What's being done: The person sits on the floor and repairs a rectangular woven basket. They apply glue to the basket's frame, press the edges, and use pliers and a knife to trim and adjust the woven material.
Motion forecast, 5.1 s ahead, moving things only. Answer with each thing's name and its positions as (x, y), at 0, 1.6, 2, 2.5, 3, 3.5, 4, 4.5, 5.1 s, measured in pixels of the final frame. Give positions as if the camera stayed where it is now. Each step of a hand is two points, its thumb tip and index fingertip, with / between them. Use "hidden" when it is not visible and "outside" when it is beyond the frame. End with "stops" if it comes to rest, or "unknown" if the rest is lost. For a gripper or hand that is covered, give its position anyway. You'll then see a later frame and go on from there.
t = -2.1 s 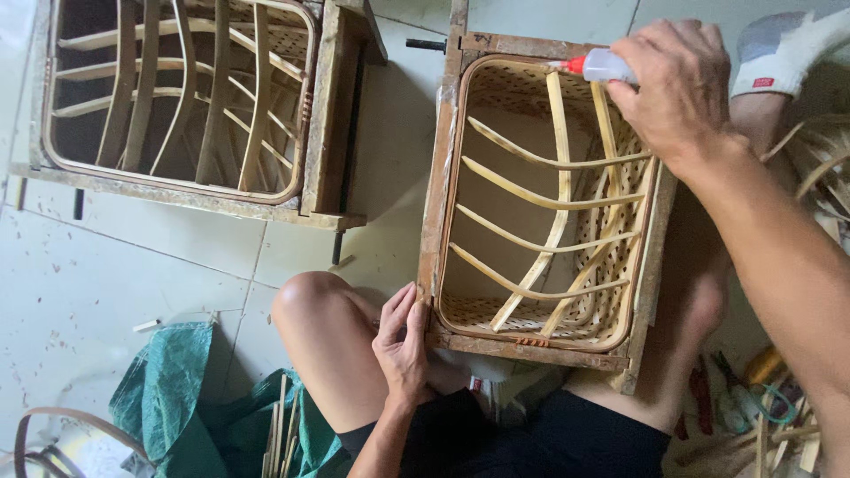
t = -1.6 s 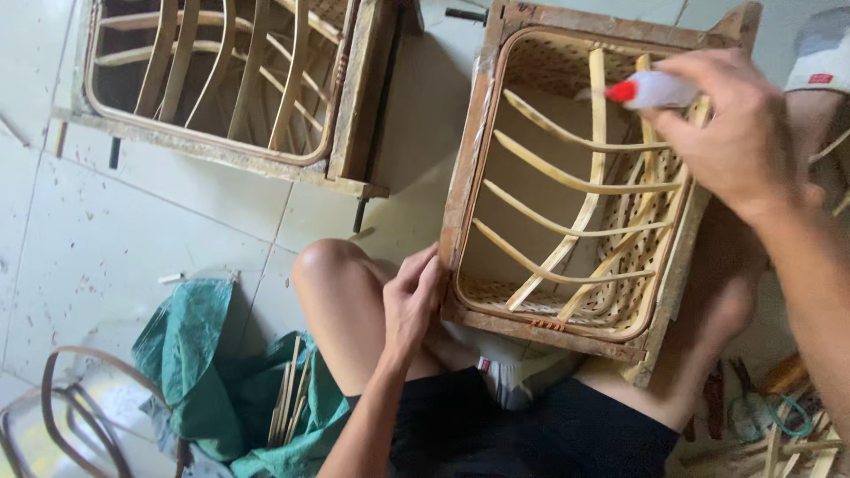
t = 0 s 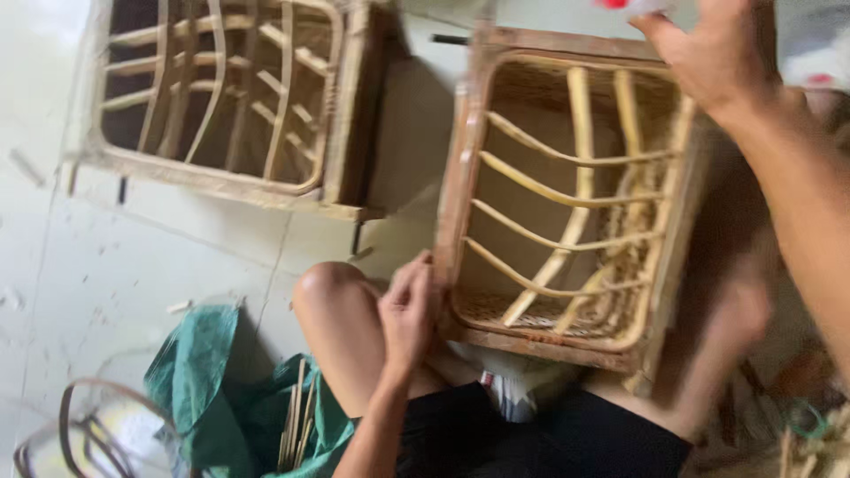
woven basket in wooden frame: (568, 199) (540, 206) (508, 213) (529, 216) (548, 226) (565, 219) (643, 83) (555, 152) (556, 180)
white glue bottle with red cap: (637, 4) (798, 157) outside hidden hidden hidden hidden (842, 248) (842, 248)
left hand: (422, 269)/(425, 253) (383, 267)/(396, 255) (376, 150)/(407, 145) (419, 92)/(442, 115) (452, 49)/(467, 80) (436, 19)/outside (392, 101)/(386, 45) (453, 290)/(449, 285) (466, 354)/(450, 322)
right hand: (658, 35)/(684, 12) (757, 180)/(793, 158) (848, 236)/outside unknown

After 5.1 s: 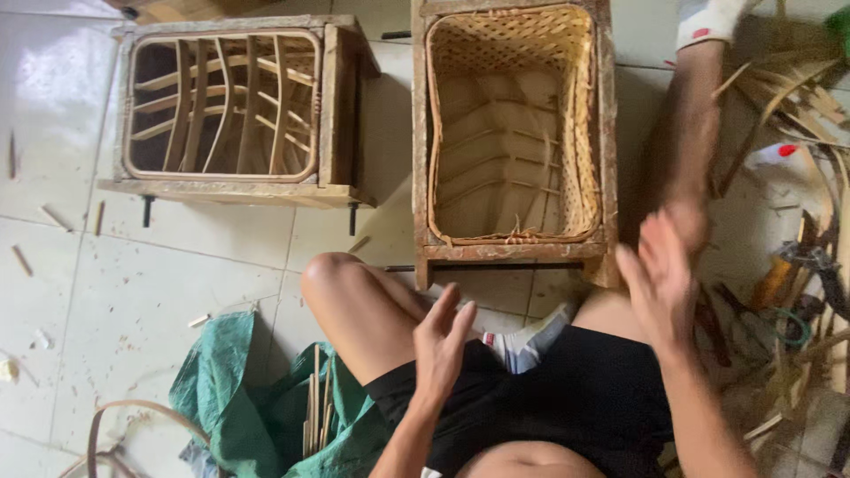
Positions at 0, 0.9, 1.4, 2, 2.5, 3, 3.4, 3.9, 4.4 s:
woven basket in wooden frame: (513, 133) (506, 169) (504, 180) (486, 173) (492, 173) (495, 176) (486, 173) (504, 185) (513, 184)
knife with wooden handle: hidden outside outside outside outside outside (840, 474) outside hidden
left hand: (464, 303)/(446, 283) (435, 212)/(406, 177) (524, 294)/(519, 260) (529, 301)/(527, 272) (530, 299)/(534, 256) (533, 300)/(536, 246) (525, 296)/(526, 257) (551, 290)/(551, 244) (568, 293)/(564, 250)
right hand: (617, 245)/(662, 206) (640, 193)/(620, 191) (683, 266)/(683, 250) (723, 393)/(721, 385) (755, 359)/(753, 350) (717, 448)/(715, 439) (839, 444)/(837, 436) (826, 451)/(833, 448) (835, 383)/outside

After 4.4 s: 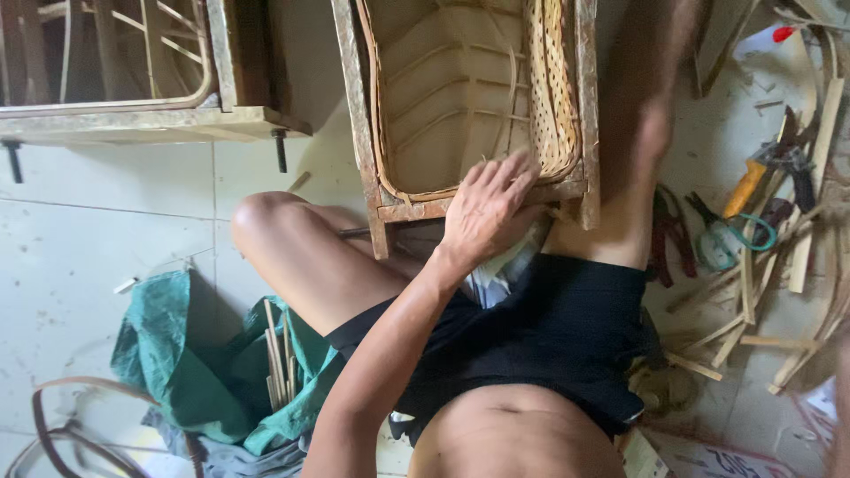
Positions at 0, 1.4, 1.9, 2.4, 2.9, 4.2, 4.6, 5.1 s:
knife with wooden handle: hidden (648, 222) (507, 224) (493, 219) (496, 217) (489, 240) (680, 278) (680, 257)
left hand: (538, 213)/(533, 164) (502, 214)/(502, 169) (402, 203)/(375, 171) (418, 191)/(375, 153) (416, 188)/(376, 149) (408, 181)/(362, 144) (476, 213)/(487, 172) (525, 199)/(537, 170)
right hand: (803, 280)/(820, 250) (632, 242)/(626, 192) (493, 241)/(476, 201) (476, 231)/(473, 203) (481, 233)/(477, 202) (482, 251)/(470, 209) (647, 242)/(642, 226) (622, 202)/(622, 209)

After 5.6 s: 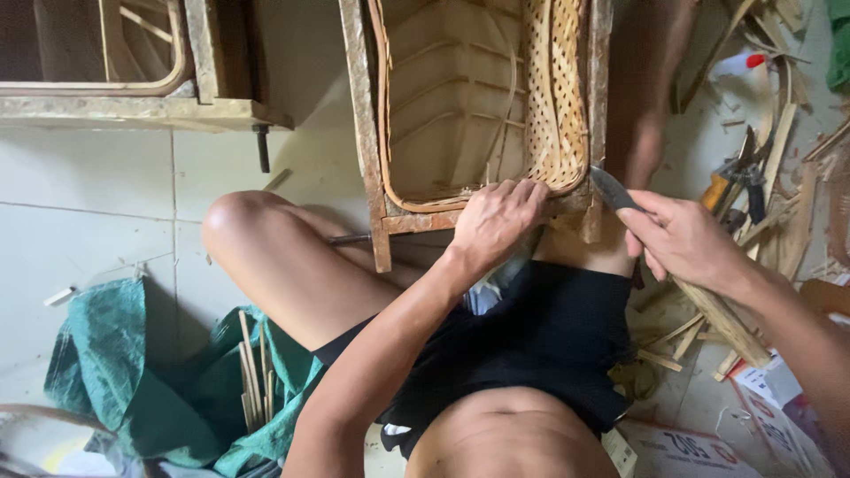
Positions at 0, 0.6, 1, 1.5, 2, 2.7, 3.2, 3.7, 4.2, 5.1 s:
woven basket in wooden frame: (478, 90) (482, 76) (499, 56) (502, 66) (496, 47) (484, 54) (482, 55) (474, 62) (462, 91) (450, 92)
knife with wooden handle: (671, 259) (517, 107) (428, 11) (323, 15) outside hidden hidden outside outside outside
left hand: (528, 208)/(535, 191) (409, 180)/(356, 145) (423, 161)/(344, 133) (413, 172)/(358, 133) (403, 13)/outside (362, 30)/outside (363, 39)/outside (389, 27)/outside outside outside
right hand: (620, 214)/(610, 216) (524, 116)/(491, 101) (429, 62)/(427, 28) (333, 27)/(344, 20) outside unknown

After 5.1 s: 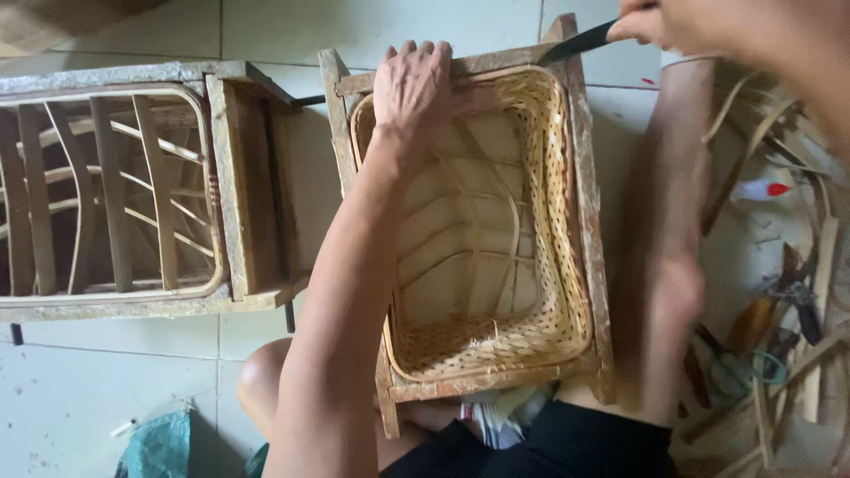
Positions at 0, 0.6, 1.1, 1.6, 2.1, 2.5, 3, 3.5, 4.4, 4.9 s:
woven basket in wooden frame: (467, 226) (471, 215) (474, 214) (472, 210) (466, 209) (484, 240) (470, 222) (479, 254) stops
knife with wooden handle: (657, 168) (681, 255) (665, 244) (651, 246) (750, 322) (727, 400) (680, 437) (700, 458) (707, 458) (692, 446)
left hand: (443, 68)/(440, 42) (584, 213)/(561, 187) (580, 213)/(559, 192) (618, 236)/(546, 195) (606, 240)/(554, 191) (437, 256)/(353, 230) (372, 213)/(351, 204) (585, 368)/(588, 366) (510, 327)/(520, 321) (492, 375)/(477, 340)

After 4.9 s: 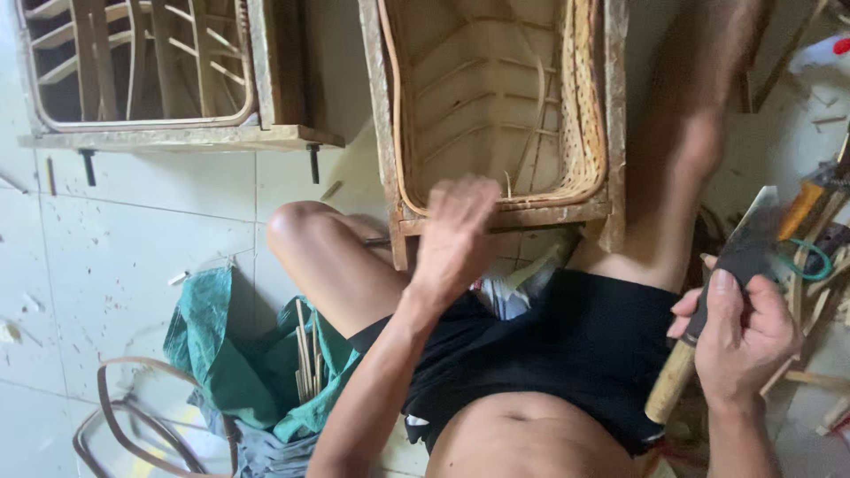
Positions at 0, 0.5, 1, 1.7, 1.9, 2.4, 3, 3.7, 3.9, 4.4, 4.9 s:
woven basket in wooden frame: (494, 93) (487, 97) (462, 84) (490, 107) (495, 113) (506, 115) stops
knife with wooden handle: (708, 308) (824, 344) hidden hidden hidden hidden hidden hidden hidden hidden hidden
scissors with teal handles: (793, 256) (793, 256) (793, 256) (820, 263) (690, 269) (579, 222) (577, 222) (529, 205) (528, 206) (524, 205) (520, 208)
left hand: (502, 233)/(488, 192) (484, 239)/(478, 199) (481, 223)/(482, 212) (449, 267)/(434, 232) (467, 257)/(444, 219) (479, 263)/(456, 217) (479, 263)/(457, 216) (435, 233)/(395, 197) stops
right hand: (718, 278)/(699, 279) (814, 315)/(827, 336) (824, 305)/outside (800, 260)/(810, 251) (675, 270)/(698, 244) (577, 244)/(617, 208) (582, 243)/(624, 219) (539, 238)/(572, 204) (535, 240)/(573, 209) (537, 242)/(573, 212) (530, 246)/(567, 210)

